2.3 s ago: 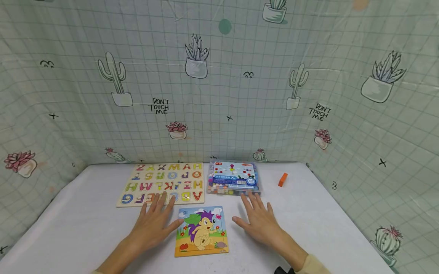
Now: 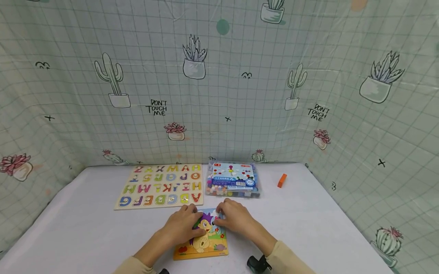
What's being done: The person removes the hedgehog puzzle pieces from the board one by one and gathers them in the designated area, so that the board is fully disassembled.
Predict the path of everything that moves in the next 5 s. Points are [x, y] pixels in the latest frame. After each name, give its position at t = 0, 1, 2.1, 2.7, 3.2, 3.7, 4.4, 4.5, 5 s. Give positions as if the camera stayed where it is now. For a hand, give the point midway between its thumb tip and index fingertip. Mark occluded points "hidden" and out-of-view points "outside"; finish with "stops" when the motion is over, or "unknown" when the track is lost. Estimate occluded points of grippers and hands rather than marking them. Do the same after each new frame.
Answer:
puzzle piece with pink butterfly and hedgehog eye: [213, 218] [214, 217] [214, 218] [214, 217] [217, 218] [245, 218] [280, 219] [281, 220] [284, 218]
right hand: [217, 217] [218, 215] [216, 209] [216, 208] [221, 208] [246, 210] [280, 212] [282, 212] [285, 210]

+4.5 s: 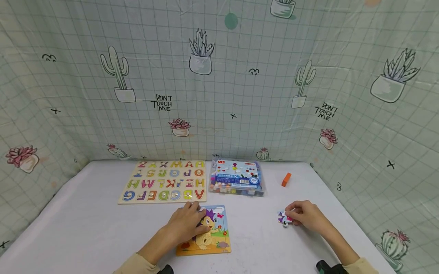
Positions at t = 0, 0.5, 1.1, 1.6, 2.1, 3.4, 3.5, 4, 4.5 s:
left hand: [210, 220] [210, 220] [210, 220] [205, 224] [209, 228] stops
right hand: [286, 212] [289, 210] [289, 210] [281, 208] [243, 209] [212, 213] stops

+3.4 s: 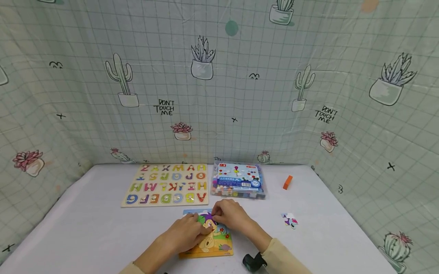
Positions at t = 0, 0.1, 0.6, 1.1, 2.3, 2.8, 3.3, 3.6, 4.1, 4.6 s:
puzzle piece with purple spikes and green leaves: [206, 218] [206, 218] [206, 218] [205, 218] [211, 219] [226, 220] [243, 220] [254, 221] [269, 222] [279, 221]
right hand: [214, 215] [214, 216] [215, 217] [214, 215] [219, 213] [233, 214] [250, 215] [260, 216] [275, 219] [284, 218]

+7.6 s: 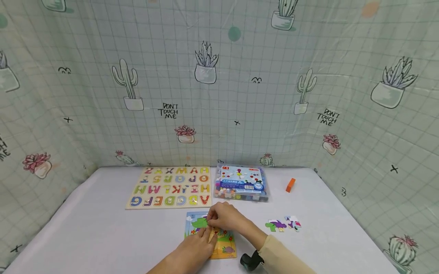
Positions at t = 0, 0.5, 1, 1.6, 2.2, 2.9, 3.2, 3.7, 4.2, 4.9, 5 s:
puzzle piece with blue sky and green treetop: [196, 221] [196, 221] [196, 220] [196, 220] [199, 219] [221, 217] [233, 220] [241, 222] [242, 222] stops
right hand: [210, 221] [208, 219] [204, 216] [202, 213] [204, 212] [226, 210] [236, 212] [244, 214] [245, 214] [247, 217] [248, 217]

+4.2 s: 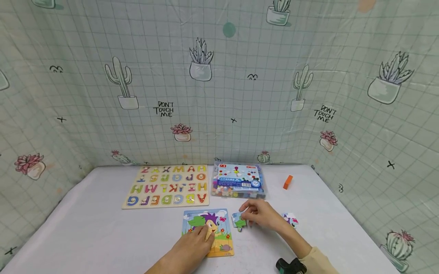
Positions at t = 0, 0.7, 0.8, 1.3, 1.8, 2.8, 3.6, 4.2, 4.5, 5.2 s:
puzzle piece with blue sky and green treetop: [239, 221] [242, 222] [242, 222] [255, 223] stops
puzzle piece with hedgehog smile and red flower: [220, 231] [220, 231] [220, 231] [220, 231] [220, 231] [220, 231] [218, 229] [220, 229] [222, 228] [262, 234]
right hand: [242, 212] [245, 215] [245, 215] [256, 214] [256, 214] [219, 226] [219, 226] [221, 224] [225, 220] [261, 227]

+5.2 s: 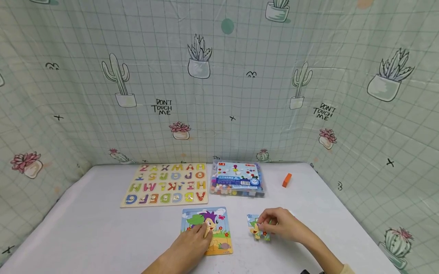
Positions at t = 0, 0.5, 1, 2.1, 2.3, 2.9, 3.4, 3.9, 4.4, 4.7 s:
puzzle piece with hedgehog smile and red flower: [261, 232] [274, 236] [280, 239] [299, 239] [299, 239] [299, 239] [299, 239] [299, 239] [299, 239] hidden
puzzle piece with tan hedgehog body: hidden hidden hidden hidden hidden [205, 229] [205, 229] [207, 229] [216, 230] [240, 233]
left hand: [212, 236] [211, 237] [212, 237] [212, 236] [211, 237] [203, 242] stops
right hand: [260, 225] [271, 227] [278, 229] [286, 220] [258, 222] [211, 226] [211, 223] [213, 220] [223, 221] [243, 223]

